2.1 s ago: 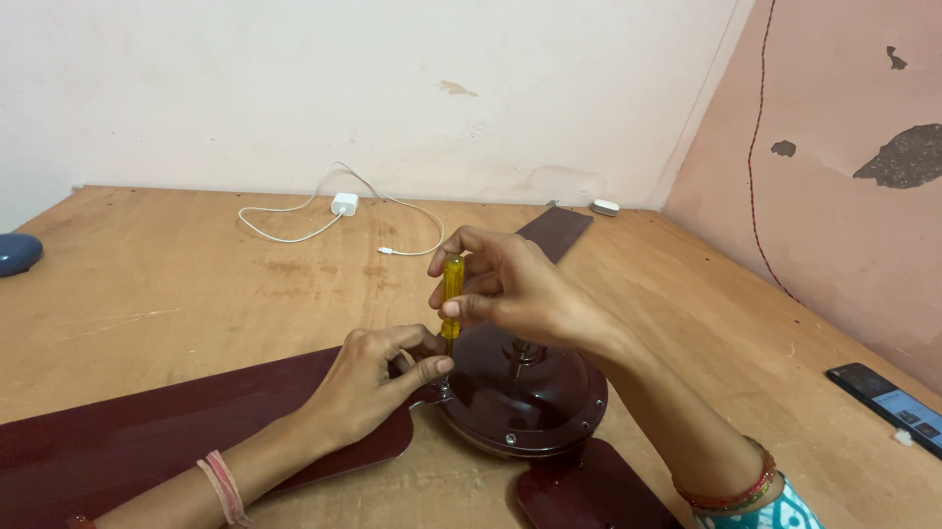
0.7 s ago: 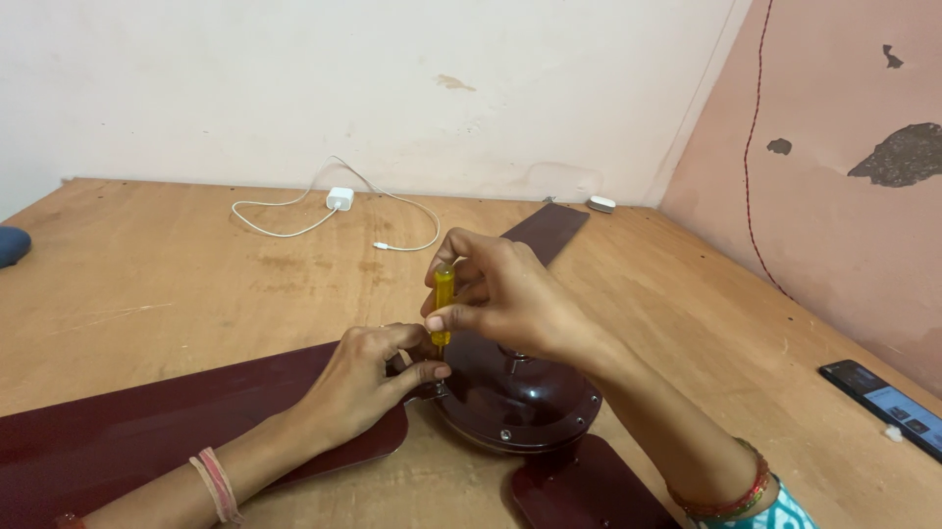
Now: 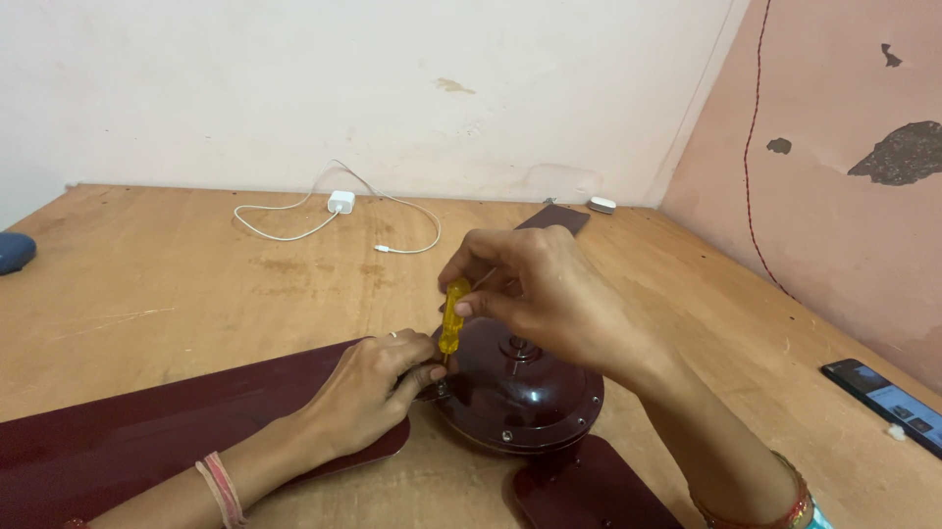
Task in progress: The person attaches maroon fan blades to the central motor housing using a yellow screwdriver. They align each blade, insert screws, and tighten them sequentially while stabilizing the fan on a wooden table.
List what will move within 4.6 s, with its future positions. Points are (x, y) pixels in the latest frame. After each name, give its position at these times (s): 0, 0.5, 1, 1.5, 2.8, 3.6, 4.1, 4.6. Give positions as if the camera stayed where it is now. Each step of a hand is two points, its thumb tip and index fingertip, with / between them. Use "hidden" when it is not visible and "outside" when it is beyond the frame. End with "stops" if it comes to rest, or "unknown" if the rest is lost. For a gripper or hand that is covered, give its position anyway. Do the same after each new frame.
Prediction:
yellow screwdriver: (452, 323) (453, 333) (446, 330) (451, 338) (455, 347) (446, 328) (451, 316) (445, 312)
right hand: (462, 310)/(457, 286) (444, 305)/(472, 297) (465, 298)/(452, 278) (447, 304)/(470, 293) (428, 310)/(475, 313) (403, 310)/(440, 308) (435, 342)/(427, 339) (437, 336)/(423, 331)

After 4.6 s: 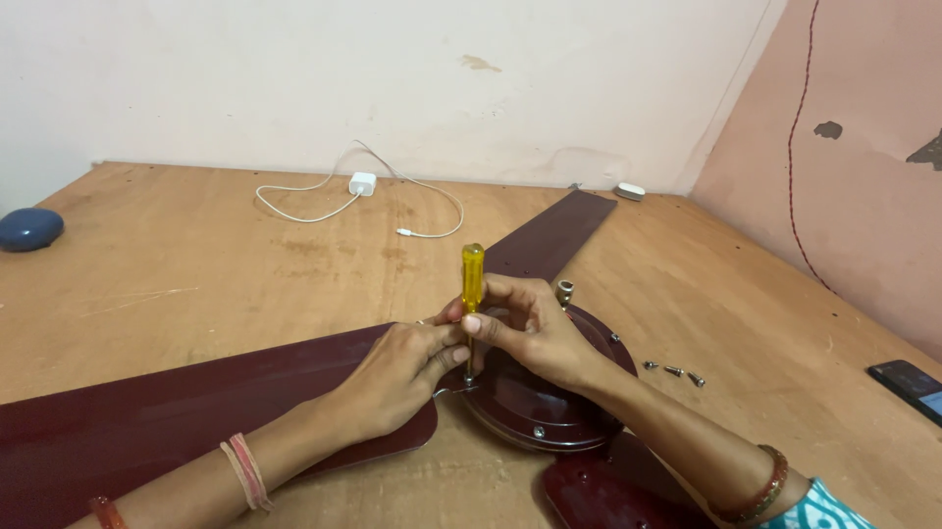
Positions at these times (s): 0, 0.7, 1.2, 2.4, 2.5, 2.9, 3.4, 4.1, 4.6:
left hand: (466, 354)/(468, 356) (466, 364)/(465, 361) (475, 371)/(470, 357) stops
right hand: (463, 321)/(448, 316) (460, 325)/(448, 312) (453, 338)/(446, 315) (457, 328)/(441, 312) (456, 330)/(443, 312) (456, 341)/(446, 313) (456, 338)/(445, 313) (453, 347)/(444, 315) (454, 338)/(439, 315)

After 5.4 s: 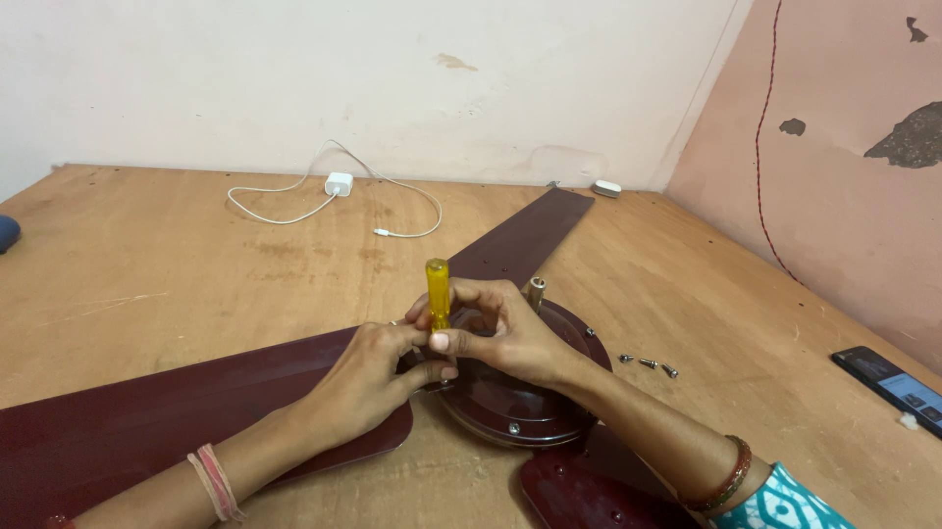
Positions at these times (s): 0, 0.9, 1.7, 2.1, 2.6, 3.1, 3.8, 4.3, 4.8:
right hand: (430, 344)/(415, 322) (431, 348)/(414, 318) (433, 345)/(415, 325) (433, 354)/(422, 333) (433, 354)/(423, 328) (436, 335)/(416, 326) (437, 341)/(423, 329) (444, 335)/(412, 302) (441, 331)/(422, 305)

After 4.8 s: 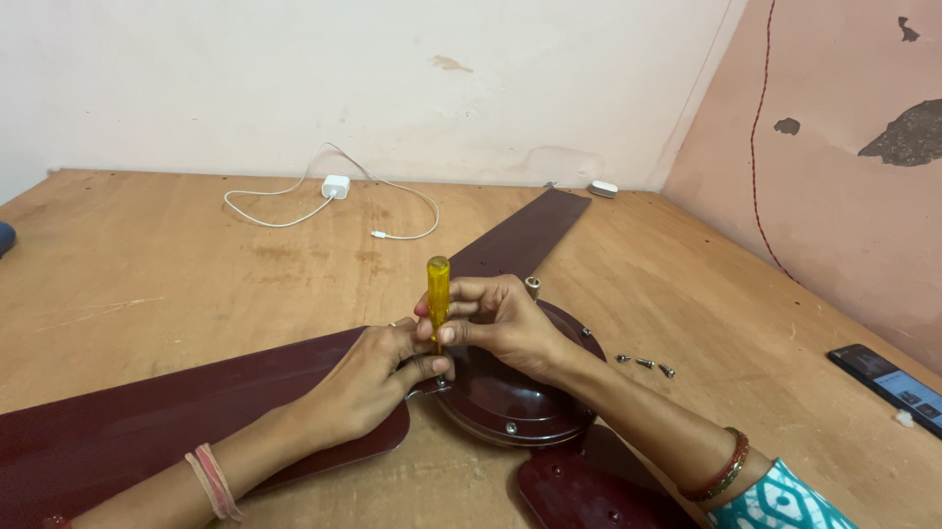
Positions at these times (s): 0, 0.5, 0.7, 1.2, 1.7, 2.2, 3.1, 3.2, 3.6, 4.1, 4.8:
yellow screwdriver: (437, 306) (434, 307) (436, 308) (439, 310) (439, 299) (488, 293) (596, 401) (608, 399) (625, 391) (674, 355) (622, 366)
maroon fan blade: (599, 495) (599, 495) (599, 495) (599, 495) (599, 495) (599, 495) (599, 495) (599, 495) (599, 495) outside outside
left hand: (449, 366)/(439, 373) (449, 366)/(439, 380) (448, 366)/(438, 380) (447, 366)/(442, 372) (453, 364)/(448, 356) (445, 381)/(431, 366) (414, 414)/(450, 338) (408, 407)/(448, 338) (417, 423)/(445, 341) outside/(568, 508) outside
right hand: (438, 334)/(420, 308) (432, 335)/(418, 306) (432, 336)/(419, 308) (433, 337)/(422, 309) (433, 325)/(424, 311) (478, 309)/(469, 293) (606, 417)/(595, 408) (613, 417)/(601, 405) (628, 407)/(609, 400) (657, 367)/(655, 357) (638, 382)/(609, 351)

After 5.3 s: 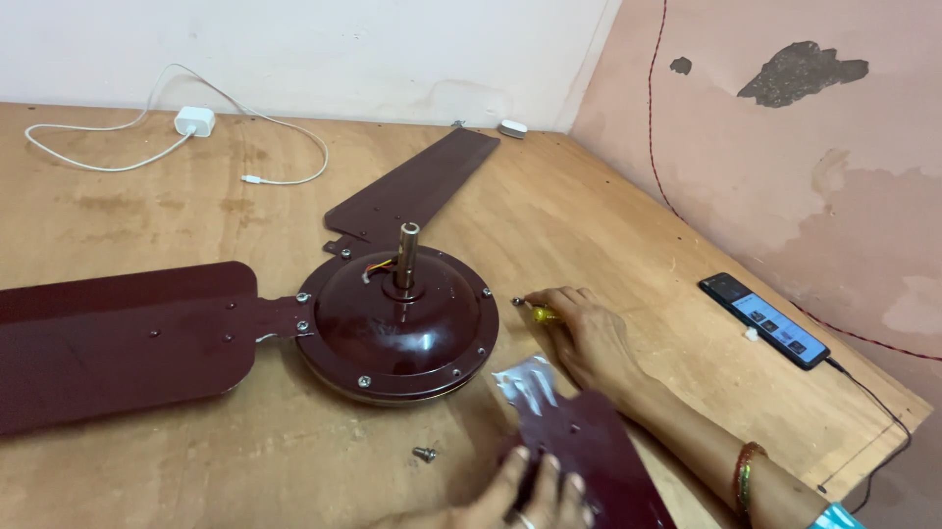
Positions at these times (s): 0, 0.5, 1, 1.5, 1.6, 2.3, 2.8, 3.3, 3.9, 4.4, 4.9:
yellow screwdriver: (546, 316) (549, 316) (554, 312) (563, 308) (568, 307) (546, 346) (546, 348) (545, 354) (535, 370) (544, 368) (545, 360)
maroon fan blade: (589, 478) (584, 470) (576, 460) (551, 454) (567, 455) (559, 463) (557, 459) (560, 462) (558, 464) (572, 461) (560, 448)
right hand: (545, 323)/(531, 300) (542, 325)/(533, 309) (550, 320)/(537, 302) (554, 313)/(546, 297) (547, 311)/(543, 305) (526, 370)/(553, 377) (524, 374)/(558, 378) (522, 382)/(552, 383) (514, 403)/(530, 399) (523, 400)/(520, 396) (525, 385)/(554, 388)

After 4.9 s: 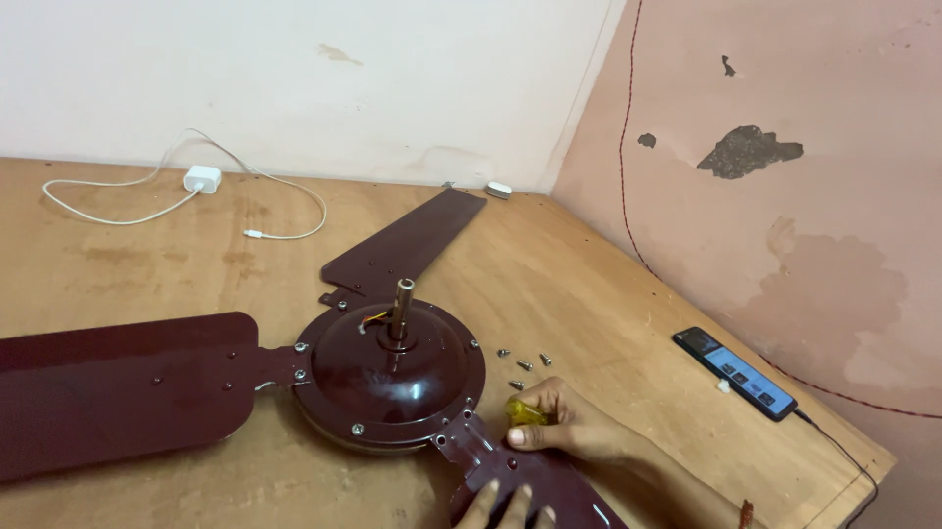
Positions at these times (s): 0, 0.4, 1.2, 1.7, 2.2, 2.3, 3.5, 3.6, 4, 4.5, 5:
yellow screwdriver: (530, 414) (524, 400) (508, 369) (490, 356) (465, 352) (463, 362) (481, 380) (480, 376) stops
maroon fan blade: (546, 501) (555, 494) (558, 505) (537, 487) (527, 478) (528, 475) (542, 483) stops
maroon fan motor housing with attached blade: (389, 373) (389, 373) (389, 374) (377, 365) (359, 354) stops
right hand: (511, 439)/(539, 442) (510, 419)/(528, 428) (483, 403)/(497, 380) (466, 381)/(478, 373) (445, 375)/(455, 368) (449, 383)/(462, 384) (468, 399)/(498, 406) (467, 397)/(496, 404) (462, 397)/(487, 407) (463, 395)/(486, 406) (463, 393)/(496, 399)

